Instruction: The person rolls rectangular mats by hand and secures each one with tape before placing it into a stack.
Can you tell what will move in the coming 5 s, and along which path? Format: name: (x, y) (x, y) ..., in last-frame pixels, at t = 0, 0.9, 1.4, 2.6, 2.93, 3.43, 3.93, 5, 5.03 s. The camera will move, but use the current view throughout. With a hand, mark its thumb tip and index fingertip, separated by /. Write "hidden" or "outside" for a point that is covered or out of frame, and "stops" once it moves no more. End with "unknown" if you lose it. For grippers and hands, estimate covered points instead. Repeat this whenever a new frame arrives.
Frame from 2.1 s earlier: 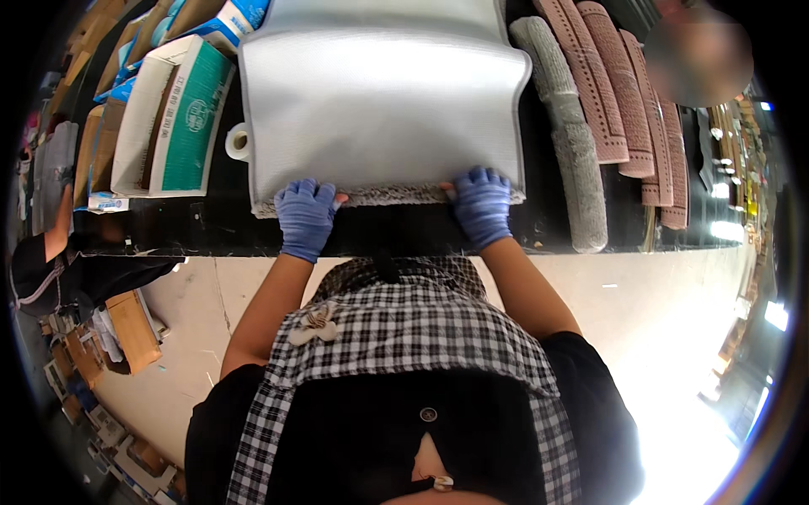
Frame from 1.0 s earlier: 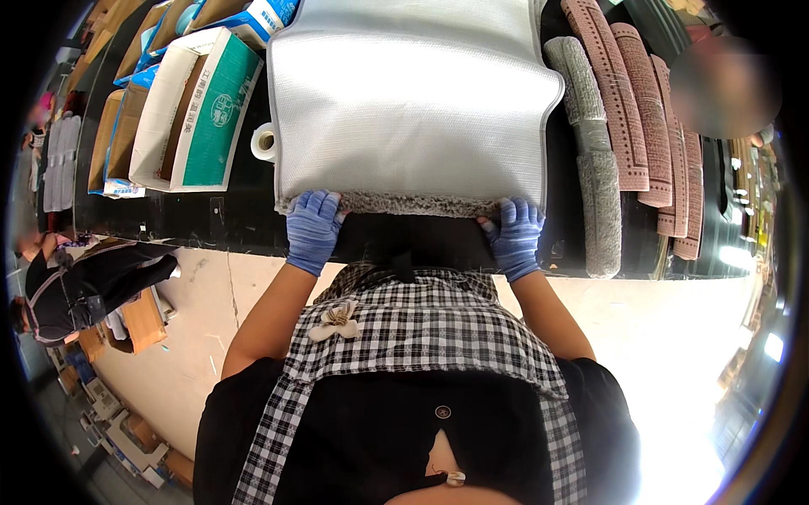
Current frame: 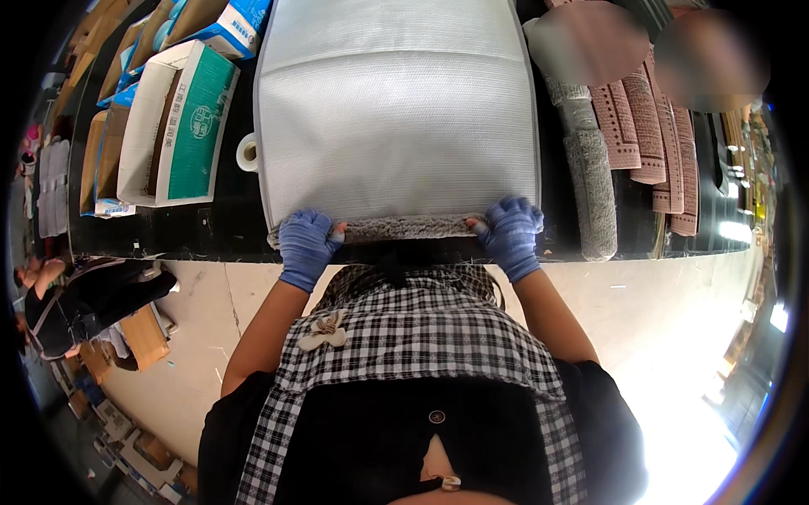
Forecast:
gray plush mat with white backing: (398, 120) (412, 72) (417, 68) (394, 76) (384, 78) (399, 91) (404, 83) stops
left hand: (341, 227)/(323, 227) (333, 213)/(318, 212) (330, 200)/(306, 184) (289, 169)/(233, 165) (291, 170)/(248, 150) (370, 220)/(362, 206) (361, 168)/(352, 160) (398, 189)/(385, 174) (395, 183)/(381, 169)
right hand: (466, 226)/(487, 216) (453, 216)/(471, 205) (448, 201)/(472, 182) (459, 200)/(482, 192) (464, 199)/(486, 190) (462, 202)/(482, 196) (449, 159)/(472, 148) (426, 183)/(443, 167) (423, 193)/(438, 172)

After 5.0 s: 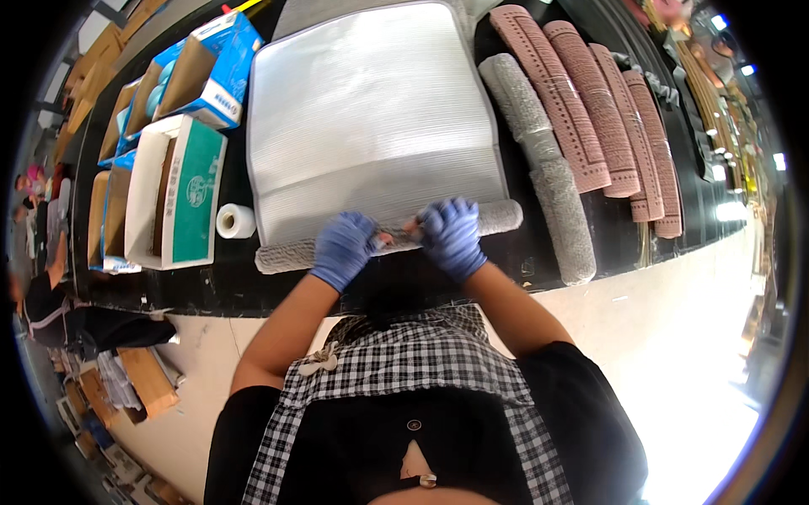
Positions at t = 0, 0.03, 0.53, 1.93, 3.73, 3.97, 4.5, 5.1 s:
gray plush mat with white backing: (375, 145) (375, 143) (378, 150) (392, 228) (382, 249) (376, 237) (380, 231) (372, 230)
roll of clear tape: (235, 221) (235, 221) (235, 221) (235, 221) (235, 221) (235, 221) (252, 191) (369, 225)
left hand: (381, 241)/(367, 228) (378, 235)/(364, 224) (381, 252)/(366, 221) (395, 297)/(389, 261) (287, 257)/(261, 238) (284, 237)/(257, 232) (256, 198)/(263, 192) (365, 248)/(371, 232)
right hand: (404, 234)/(419, 218) (401, 243)/(414, 223) (397, 246)/(411, 215) (414, 296)/(417, 276) (499, 223)/(531, 217) (419, 261)/(427, 207) (400, 263)/(405, 205) (384, 187)/(384, 184)

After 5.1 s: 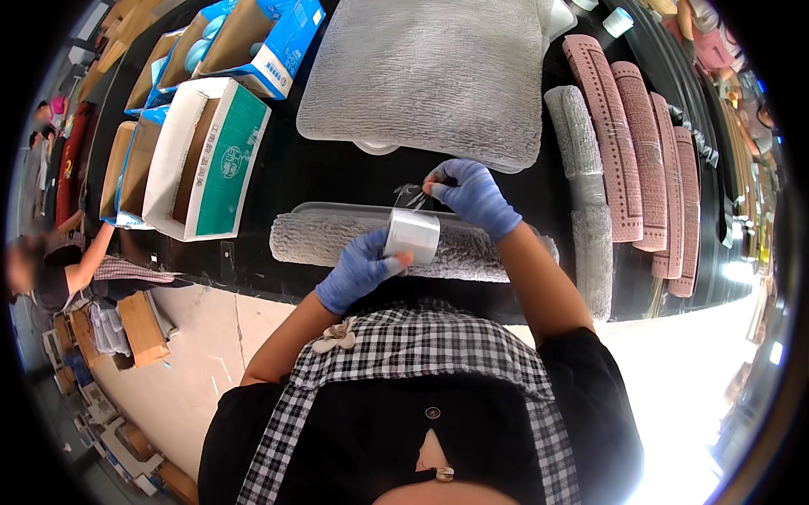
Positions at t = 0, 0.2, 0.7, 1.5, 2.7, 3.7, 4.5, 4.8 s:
gray plush mat with white backing: (415, 242) (410, 252) (412, 248) (418, 206) (424, 200) (430, 230) (467, 189) (473, 178)
roll of clear tape: (412, 236) (403, 265) (409, 261) (407, 250) (416, 241) (416, 274) (464, 242) (457, 233)
left hand: (406, 261)/(412, 243) (396, 279)/(407, 267) (400, 277)/(411, 263) (411, 260)/(409, 252) (416, 258)/(412, 237) (420, 293)/(420, 259) (464, 259)/(459, 243) (456, 239)/(462, 228)
right hand: (431, 197)/(431, 194) (425, 233)/(427, 222) (428, 227)/(423, 197) (440, 228)/(449, 178) (433, 226)/(443, 198) (445, 255)/(453, 220) (491, 202)/(508, 179) (462, 213)/(499, 167)

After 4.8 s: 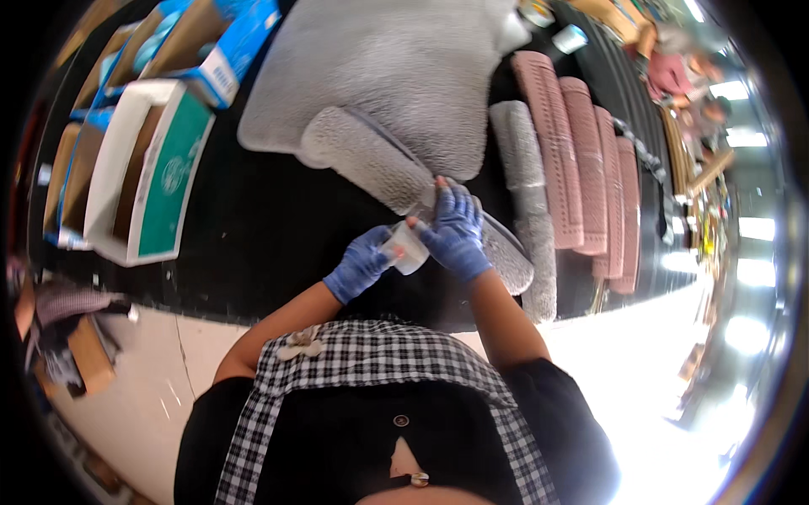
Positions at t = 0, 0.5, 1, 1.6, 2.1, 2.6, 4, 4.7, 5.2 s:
gray plush mat with white backing: (420, 192) (453, 208) (563, 179) (566, 185) stops
roll of clear tape: (406, 247) (253, 204) (206, 210) stops
gray plush mat with white backing: (379, 69) (379, 69) (388, 50) (391, 43) outside (366, 67) (382, 125) (375, 107) (375, 130)
left hand: (404, 253)/(408, 241) (263, 214)/(243, 201) (272, 150)/(285, 125) (261, 125)/(266, 112) unknown
right hand: (408, 226)/(445, 180) (452, 246)/(476, 201) (521, 193)/(553, 164) (446, 155)/(496, 152) (647, 70)/(633, 53) unknown

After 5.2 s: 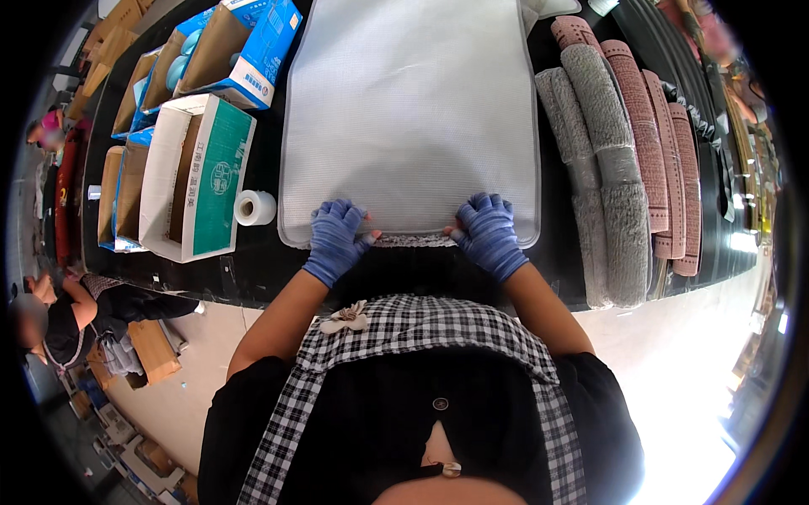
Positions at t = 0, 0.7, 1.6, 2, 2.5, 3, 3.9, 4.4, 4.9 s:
gray plush mat with white backing: (411, 114) (408, 125) (410, 125) (409, 117) (394, 92) (404, 85) (391, 80) (402, 68) (407, 60)
left hand: (377, 232)/(363, 219) (382, 256)/(397, 242) (375, 241)/(371, 231) (353, 224)/(348, 220) (362, 216)/(330, 199) (371, 219)/(356, 206) (364, 202)/(353, 186) (365, 171)/(355, 162) (364, 178)/(352, 169)
right hand: (450, 228)/(462, 217) (493, 236)/(496, 228) (437, 241)/(444, 228) (476, 224)/(489, 220) (488, 217)/(507, 209) (501, 210)/(517, 205) (491, 193)/(505, 185) (485, 183)/(505, 174) (489, 191)/(501, 173)

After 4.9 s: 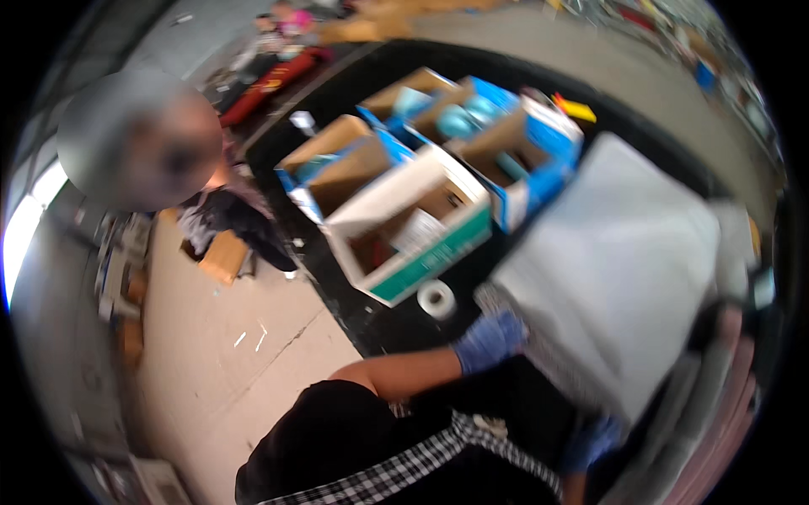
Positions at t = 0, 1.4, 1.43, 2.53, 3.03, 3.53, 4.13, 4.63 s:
gray plush mat with white backing: (613, 278) (631, 270) (632, 270) (592, 340) (601, 310) (595, 299) (537, 399) (536, 410)
left hand: (522, 349)/(519, 336) (561, 310)/(566, 284) (562, 308)/(566, 282) (534, 375)/(536, 353) (570, 329)/(564, 308) (554, 337)/(571, 306) (443, 365)/(438, 337) (437, 364)/(435, 344)
right hand: (586, 414)/(605, 407) (607, 331)/(625, 331) (605, 334)/(625, 330) (540, 403)/(558, 397) (566, 361)/(590, 346) (583, 351)/(604, 324) (507, 442)/(535, 414) (575, 480)/(588, 475)

